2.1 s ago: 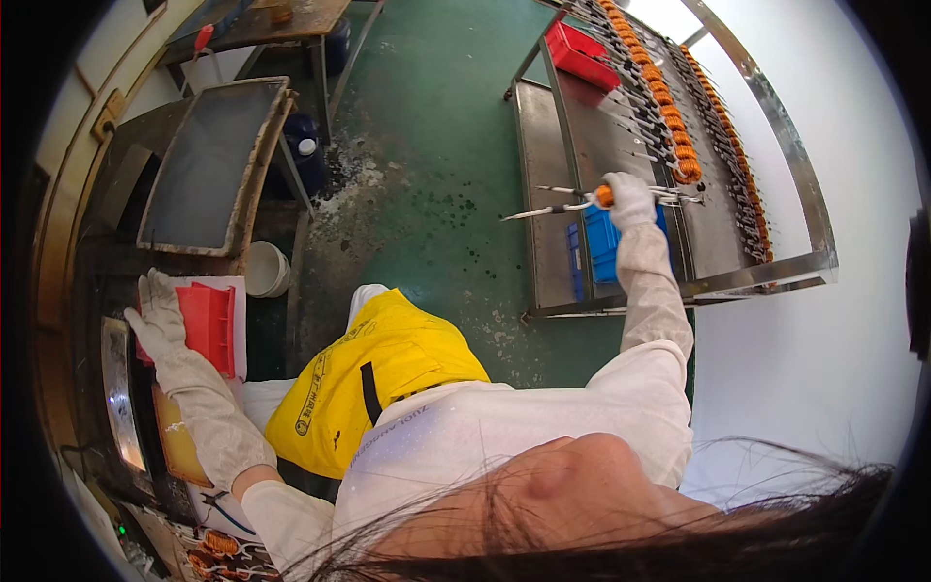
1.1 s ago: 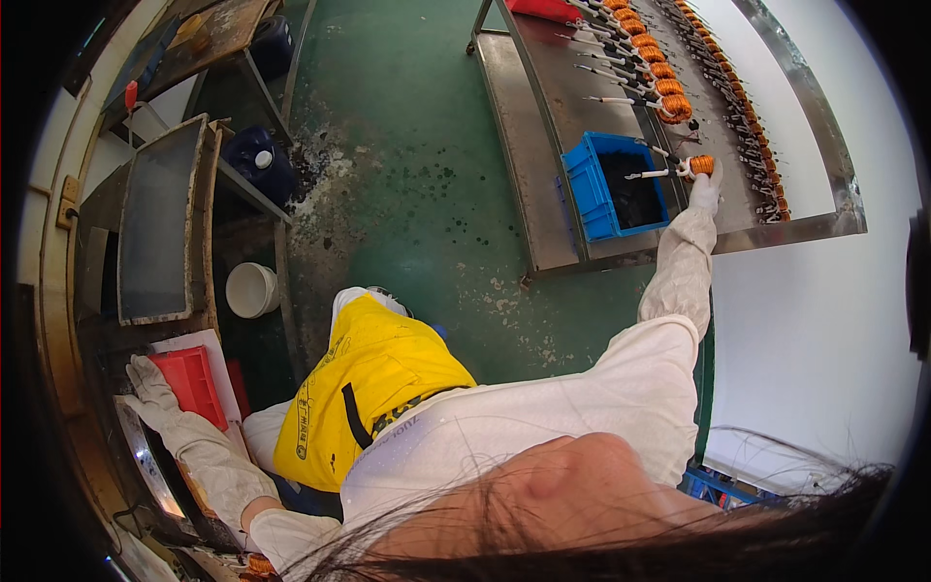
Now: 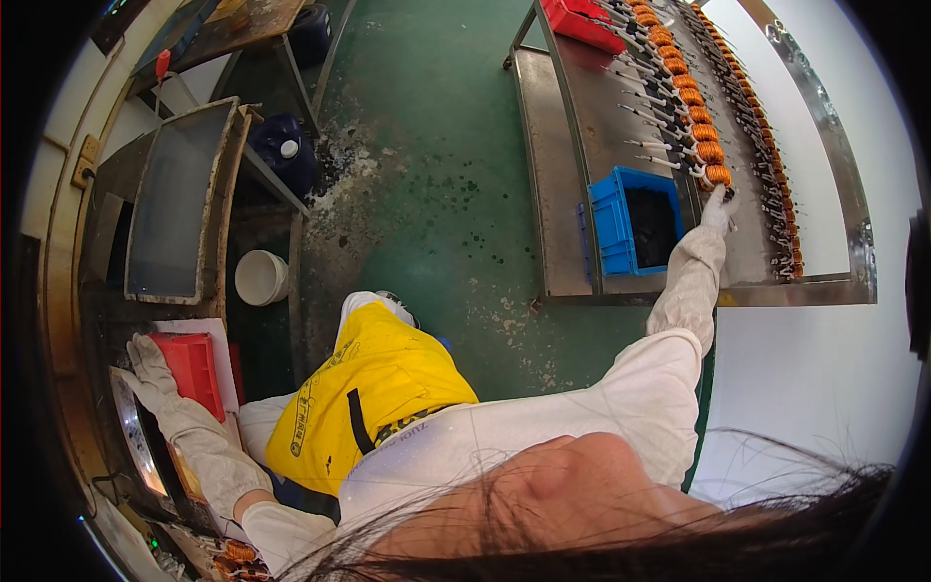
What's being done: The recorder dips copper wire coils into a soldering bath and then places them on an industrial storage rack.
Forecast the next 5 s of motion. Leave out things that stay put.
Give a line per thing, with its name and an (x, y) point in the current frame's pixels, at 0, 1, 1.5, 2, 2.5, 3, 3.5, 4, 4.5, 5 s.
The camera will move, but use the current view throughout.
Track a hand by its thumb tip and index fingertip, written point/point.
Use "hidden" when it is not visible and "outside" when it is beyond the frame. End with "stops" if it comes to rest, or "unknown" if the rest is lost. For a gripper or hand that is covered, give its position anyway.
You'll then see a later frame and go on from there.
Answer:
copper wire coil with white leads: (717, 176) (666, 163) stops
left hand: (122, 369)/(130, 342) (132, 366)/(138, 337) (129, 367)/(136, 336) (131, 363)/(138, 332) (122, 359)/(131, 328) (167, 504)/(167, 469) (258, 574)/(245, 546) (258, 565)/(244, 536) (238, 545)/(228, 515) (230, 529)/(225, 499)
right hand: (721, 183)/(738, 195) (690, 246)/(699, 256) (634, 129)/(637, 117) (596, 91)/(599, 87) (545, 63)/(529, 48) (402, 157)/(379, 138) (295, 321)/(281, 308) (300, 295)/(290, 284) (309, 352)/(306, 368) (313, 349)/(309, 363)

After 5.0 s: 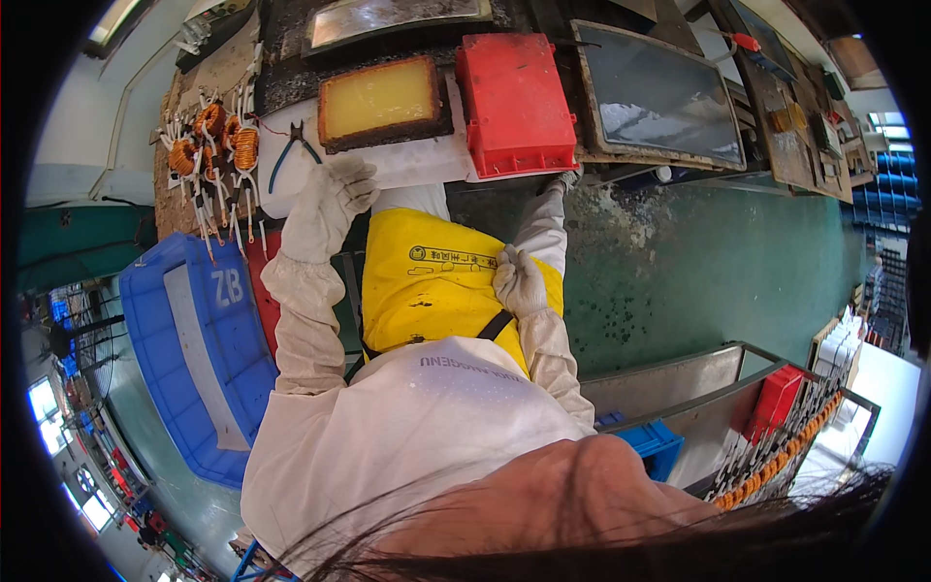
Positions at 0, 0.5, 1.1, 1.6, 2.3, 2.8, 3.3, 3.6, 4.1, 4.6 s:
copper wire coil with white leads: (246, 147) (246, 147) (246, 147) (246, 147) (258, 136) (235, 153) (451, 116) (540, 103) (542, 101) (520, 98)
left hand: (313, 168)/(356, 159) (306, 175)/(348, 166) (310, 174)/(348, 166) (295, 166)/(320, 159) (270, 144)/(245, 143) (243, 155)/(234, 149) (451, 139)/(445, 91) (536, 122)/(531, 80) (529, 124)/(537, 70) (468, 159)/(478, 110)
right hand: (525, 250)/(511, 248) (523, 249)/(511, 245) (525, 250)/(510, 245) (528, 248)/(514, 244) (526, 244)/(512, 243) (524, 244)/(510, 245) (525, 244)/(511, 242) (528, 246)/(513, 243) (535, 170)/(534, 157) (516, 75)/(529, 78)

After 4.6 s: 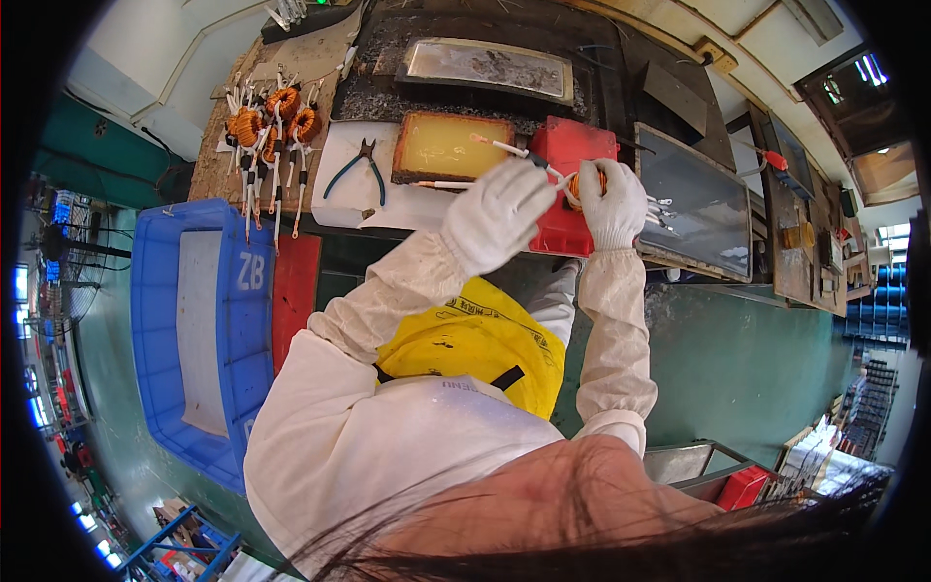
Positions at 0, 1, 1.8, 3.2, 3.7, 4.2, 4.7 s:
copper wire coil with white leads: (585, 188) (582, 179) (581, 179) (583, 181) (583, 183) (581, 182) (613, 186)
copper wire coil with white leads: (246, 127) (246, 127) (246, 127) (250, 124) (247, 122) (229, 92) (467, 79)
left hand: (529, 229)/(553, 191) (515, 236)/(524, 222) (464, 166)/(478, 162) (252, 121)/(235, 124) (262, 129)/(236, 137) (242, 91)/(224, 94) (467, 110)/(470, 58)
right hand: (585, 166)/(593, 170) (590, 156)/(594, 158) (590, 157)/(595, 159) (594, 159)/(596, 160) (598, 164)/(598, 162) (596, 165)/(600, 158) (549, 157)/(604, 112)

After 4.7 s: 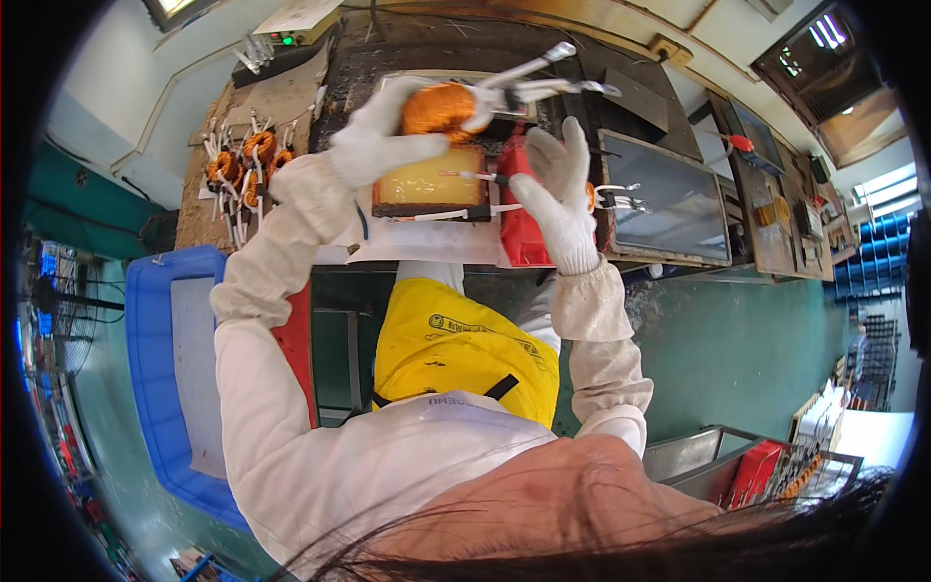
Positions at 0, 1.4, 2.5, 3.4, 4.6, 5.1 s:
copper wire coil with white leads: (585, 198) (566, 197) (569, 198) (563, 191) stops
copper wire coil with white leads: (439, 112) (573, 162) (574, 174) (554, 162) stops
left hand: (441, 141)/(440, 91) (569, 188)/(566, 137) (557, 217)/(586, 170) (489, 258)/(498, 244) (479, 175)/(473, 150) (442, 148)/(478, 160)
right hand: (522, 178)/(570, 128) (606, 232)/(608, 225) (597, 219)/(605, 190) (566, 206)/(568, 142) stops

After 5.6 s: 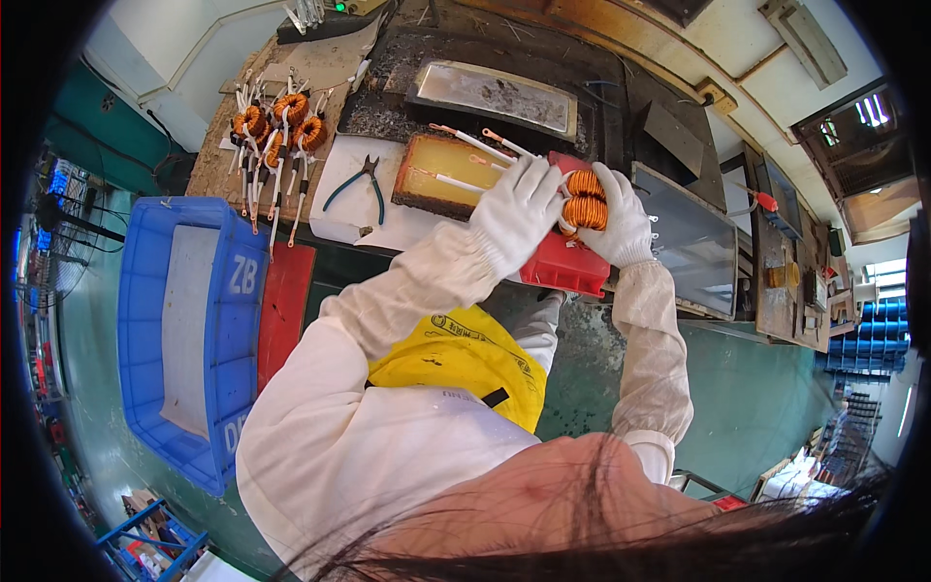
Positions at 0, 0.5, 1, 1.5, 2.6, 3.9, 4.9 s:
left hand: (549, 223)/(559, 200) (556, 197)/(557, 179) (556, 195)/(550, 186) (560, 191)/(553, 189) unknown

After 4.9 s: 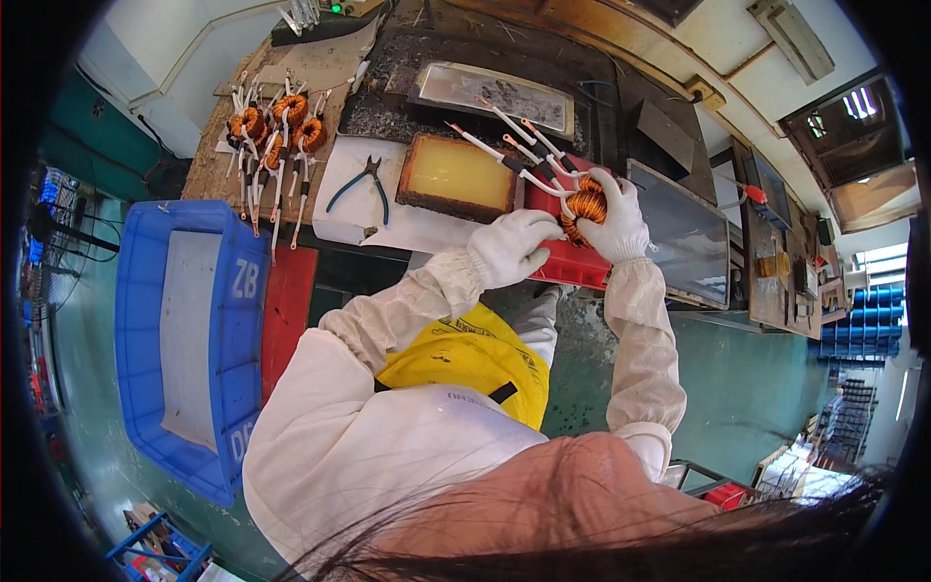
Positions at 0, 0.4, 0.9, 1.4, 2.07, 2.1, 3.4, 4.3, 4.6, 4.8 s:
copper wire coil with white leads: (585, 210) (594, 205) (594, 171) (585, 153) (581, 149) (581, 149) (572, 146) stops
copper wire coil with white leads: (592, 186) (603, 188) (602, 156) (592, 140) (588, 136) (588, 136) (576, 132) stops
left hand: (543, 251)/(556, 230) (540, 207)/(548, 196) (577, 152)/(606, 150) (578, 149)/(601, 146) (579, 148)/(599, 147) (578, 148)/(598, 147) (575, 137)/(596, 124) (567, 156)/(580, 143) (570, 154)/(580, 139) (568, 158)/(587, 143)
right hand: (585, 221)/(597, 173) (594, 212)/(603, 173) (592, 171)/(606, 139) (578, 154)/(594, 125) (573, 149)/(591, 124) stops

